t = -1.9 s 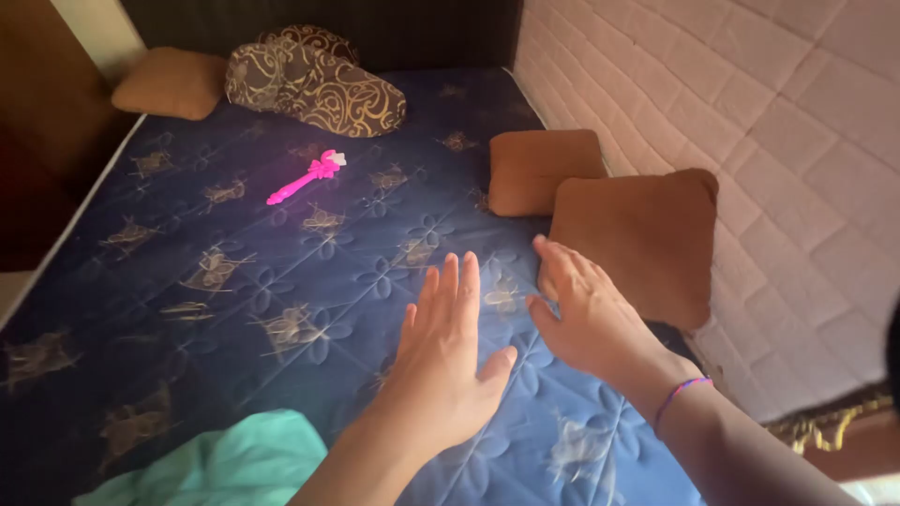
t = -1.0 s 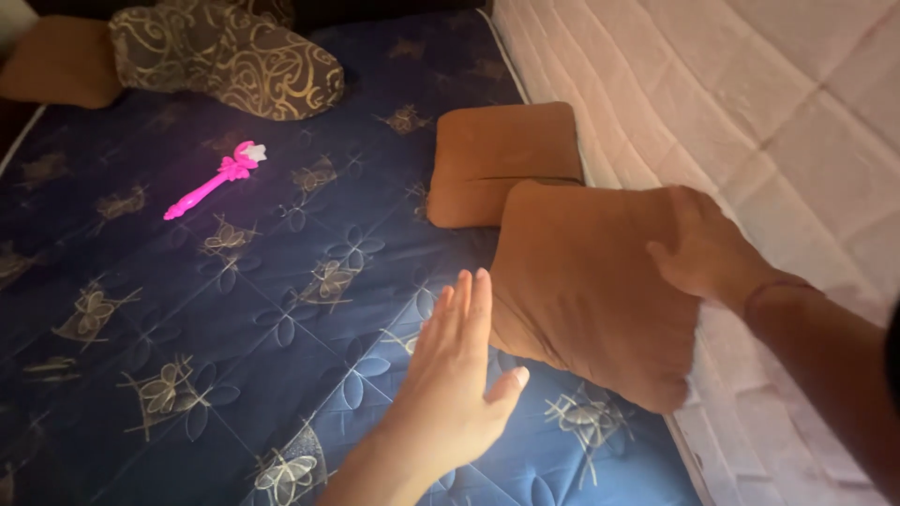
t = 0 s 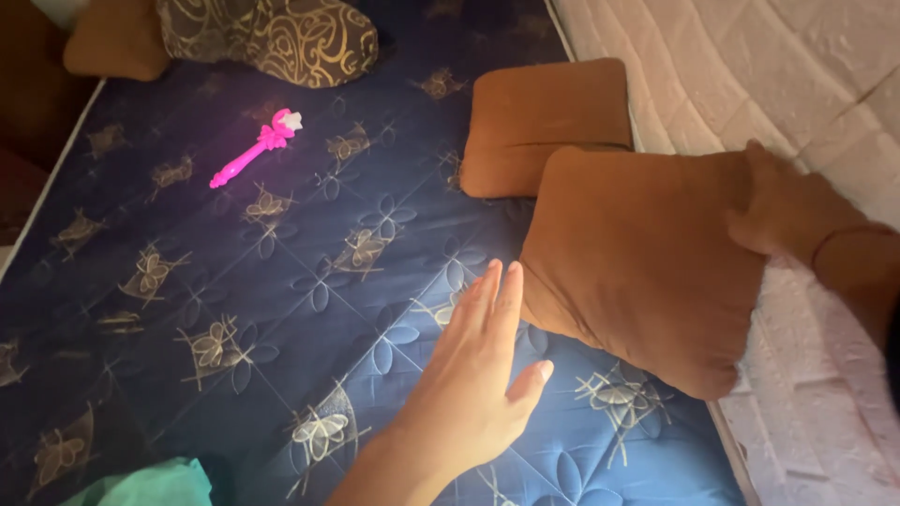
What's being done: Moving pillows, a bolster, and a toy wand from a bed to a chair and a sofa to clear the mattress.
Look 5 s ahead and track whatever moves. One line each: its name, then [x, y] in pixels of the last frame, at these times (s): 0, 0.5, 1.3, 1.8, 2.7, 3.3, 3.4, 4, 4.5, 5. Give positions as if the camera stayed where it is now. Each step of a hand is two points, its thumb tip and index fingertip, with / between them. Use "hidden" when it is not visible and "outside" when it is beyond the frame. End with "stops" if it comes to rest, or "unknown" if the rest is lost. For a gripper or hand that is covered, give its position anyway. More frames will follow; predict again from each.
large soft brown pillow: [644, 264] [613, 290] outside hidden hidden hidden hidden hidden hidden hidden
left hand: [543, 370]/[507, 269] [539, 393]/[509, 285] outside/[337, 417] outside unknown
right hand: [730, 221]/[761, 140] [625, 247]/[648, 223] outside/[371, 456] unknown

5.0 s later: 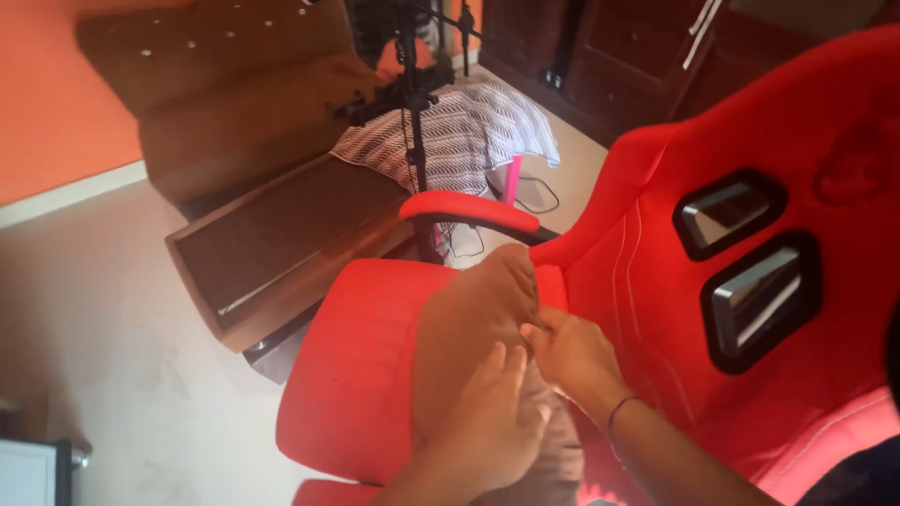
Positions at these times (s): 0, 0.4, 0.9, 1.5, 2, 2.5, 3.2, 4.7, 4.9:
large soft brown pillow: [481, 358] [508, 353] [817, 233] stops
left hand: [539, 411]/[512, 347] [575, 422]/[576, 347] [771, 392]/[764, 337] outside outside unknown
right hand: [528, 328]/[539, 324] [568, 351]/[559, 339] [798, 348]/[760, 327] outside unknown

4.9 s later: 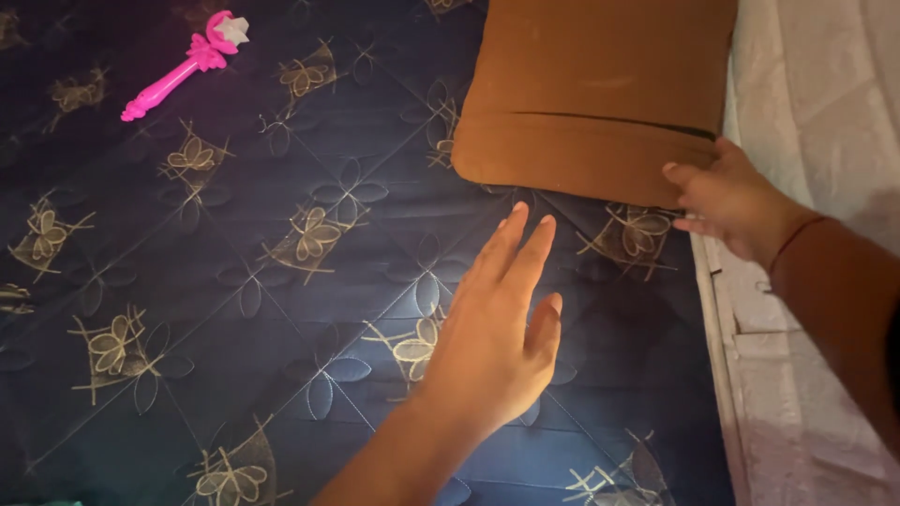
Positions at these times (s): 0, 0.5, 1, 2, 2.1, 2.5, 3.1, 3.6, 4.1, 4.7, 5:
flat brown zippered pillow: [598, 87] [601, 101] [612, 117] [480, 277] [411, 359] hidden hidden hidden hidden hidden hidden
left hand: [555, 304]/[545, 220] [550, 315]/[542, 236] [541, 339]/[528, 256] outside/[296, 407] outside/[174, 476] unknown
right hand: [669, 168]/[692, 145] [651, 162]/[657, 191] [580, 176]/[589, 206] [483, 394]/[468, 364] outside/[430, 441] unknown

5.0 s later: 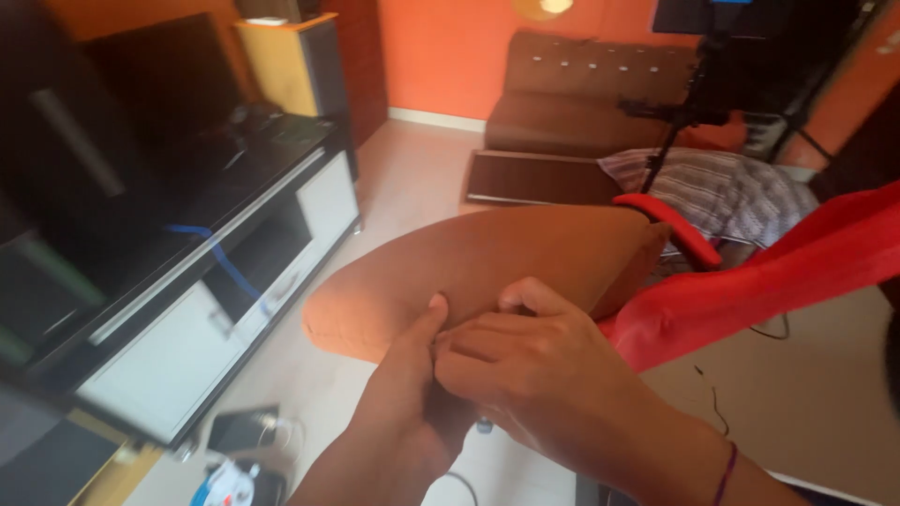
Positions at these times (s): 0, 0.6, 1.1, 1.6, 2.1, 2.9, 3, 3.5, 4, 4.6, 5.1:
flat brown zippered pillow: [478, 278] [557, 141] [556, 129] [533, 188] [541, 201] [385, 150] stops
red gaming chair: [731, 295] [731, 295] [731, 295] [731, 295] [731, 295] [731, 295] [754, 283] [826, 269] [807, 242] [661, 156] [555, 124]
left hand: [435, 298]/[496, 309] [522, 166]/[544, 177] [530, 161]/[548, 174] [513, 226]/[529, 239] [515, 258]/[504, 249] outside/[898, 203] outside outside [866, 319]/[852, 238] [696, 219]/[689, 155] [569, 197]/[552, 152]
right hand: [475, 391]/[467, 376] [548, 190]/[538, 162] [557, 167]/[545, 143] [532, 219]/[526, 214] [535, 220]/[530, 216] outside outside outside outside [781, 53]/[811, 18] [618, 43]/outside

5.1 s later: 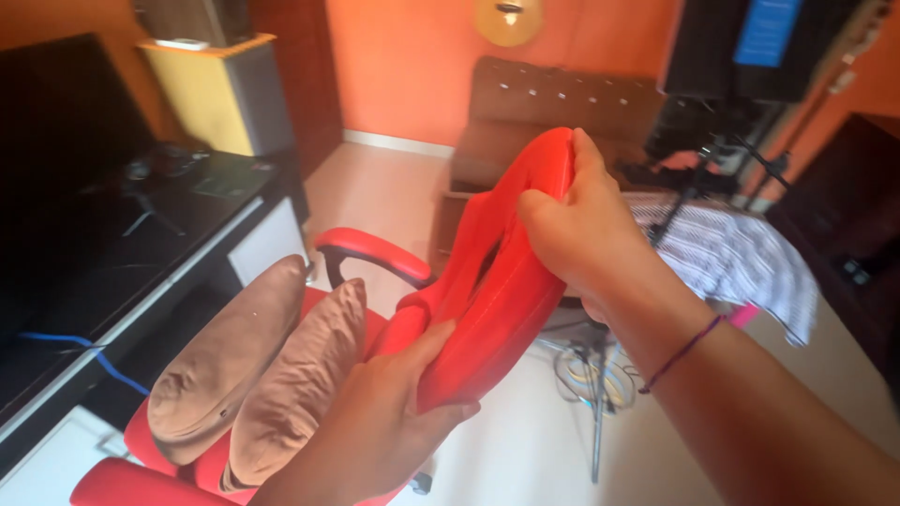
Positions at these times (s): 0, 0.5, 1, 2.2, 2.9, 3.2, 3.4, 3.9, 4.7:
red gaming chair: [450, 309] [412, 298] [427, 216] stops
left hand: [473, 413]/[460, 323] [422, 410]/[407, 324] [649, 251]/[639, 170] unknown
right hand: [532, 195]/[567, 126] [475, 196]/[502, 138] [585, 258]/[579, 210] unknown

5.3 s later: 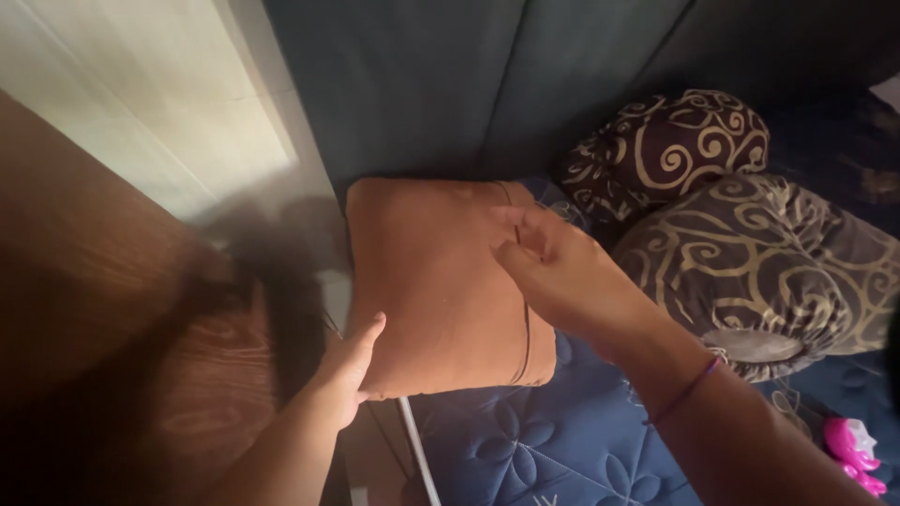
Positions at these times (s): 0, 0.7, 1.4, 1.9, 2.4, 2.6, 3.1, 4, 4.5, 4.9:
small plump brown pillow: [447, 285] [451, 266] [875, 355] outside hidden hidden hidden hidden hidden hidden
left hand: [382, 314]/[345, 330] [436, 306]/[427, 313] [808, 380]/[794, 358] outside unknown
right hand: [500, 247]/[504, 212] [516, 249]/[520, 210] outside unknown

